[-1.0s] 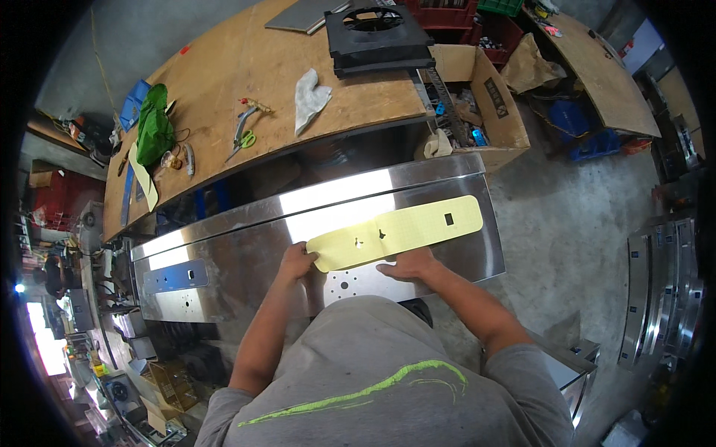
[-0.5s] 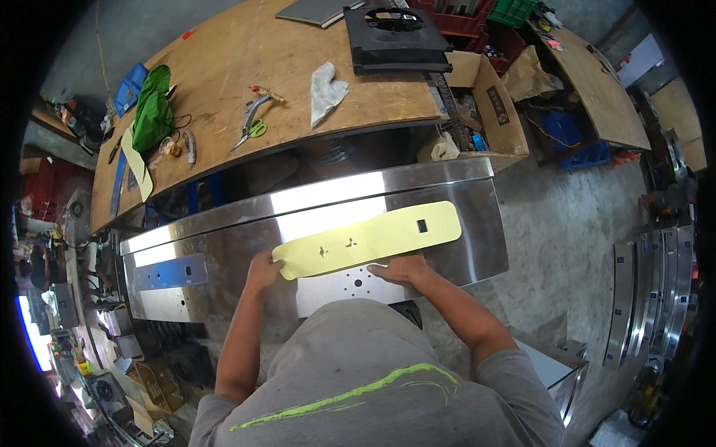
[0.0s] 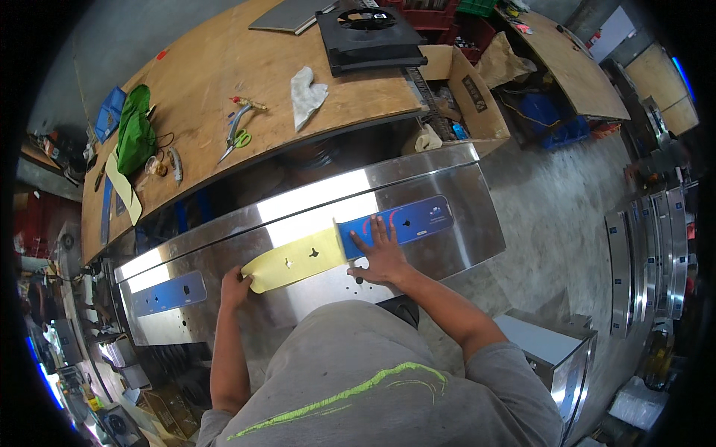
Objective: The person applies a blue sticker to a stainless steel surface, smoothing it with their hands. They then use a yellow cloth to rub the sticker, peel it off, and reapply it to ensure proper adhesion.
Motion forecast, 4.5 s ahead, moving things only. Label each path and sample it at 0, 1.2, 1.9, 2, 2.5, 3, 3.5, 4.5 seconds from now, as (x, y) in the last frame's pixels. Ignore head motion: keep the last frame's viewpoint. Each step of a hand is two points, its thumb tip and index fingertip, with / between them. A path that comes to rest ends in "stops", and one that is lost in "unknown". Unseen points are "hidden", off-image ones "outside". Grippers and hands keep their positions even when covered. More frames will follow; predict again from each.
yellow backing paper strip: (308, 256) (268, 274) (268, 276) (266, 277) (256, 280) (240, 285) (222, 297) hidden
blue control panel sticker: (389, 226) hidden (366, 237) stops
left hand: (249, 278)/(245, 272) (221, 292)/(218, 291) (217, 296)/(212, 294) (217, 298)/(212, 295) (202, 304)/(197, 301) (182, 309)/(177, 307) (162, 328)/(158, 327) (154, 245)/(146, 240)

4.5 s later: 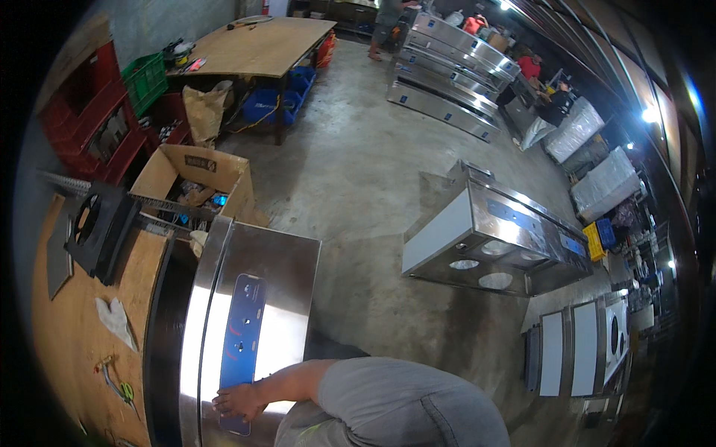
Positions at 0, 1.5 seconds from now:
right hand: (245, 423)/(221, 416) (251, 284)/(236, 273)

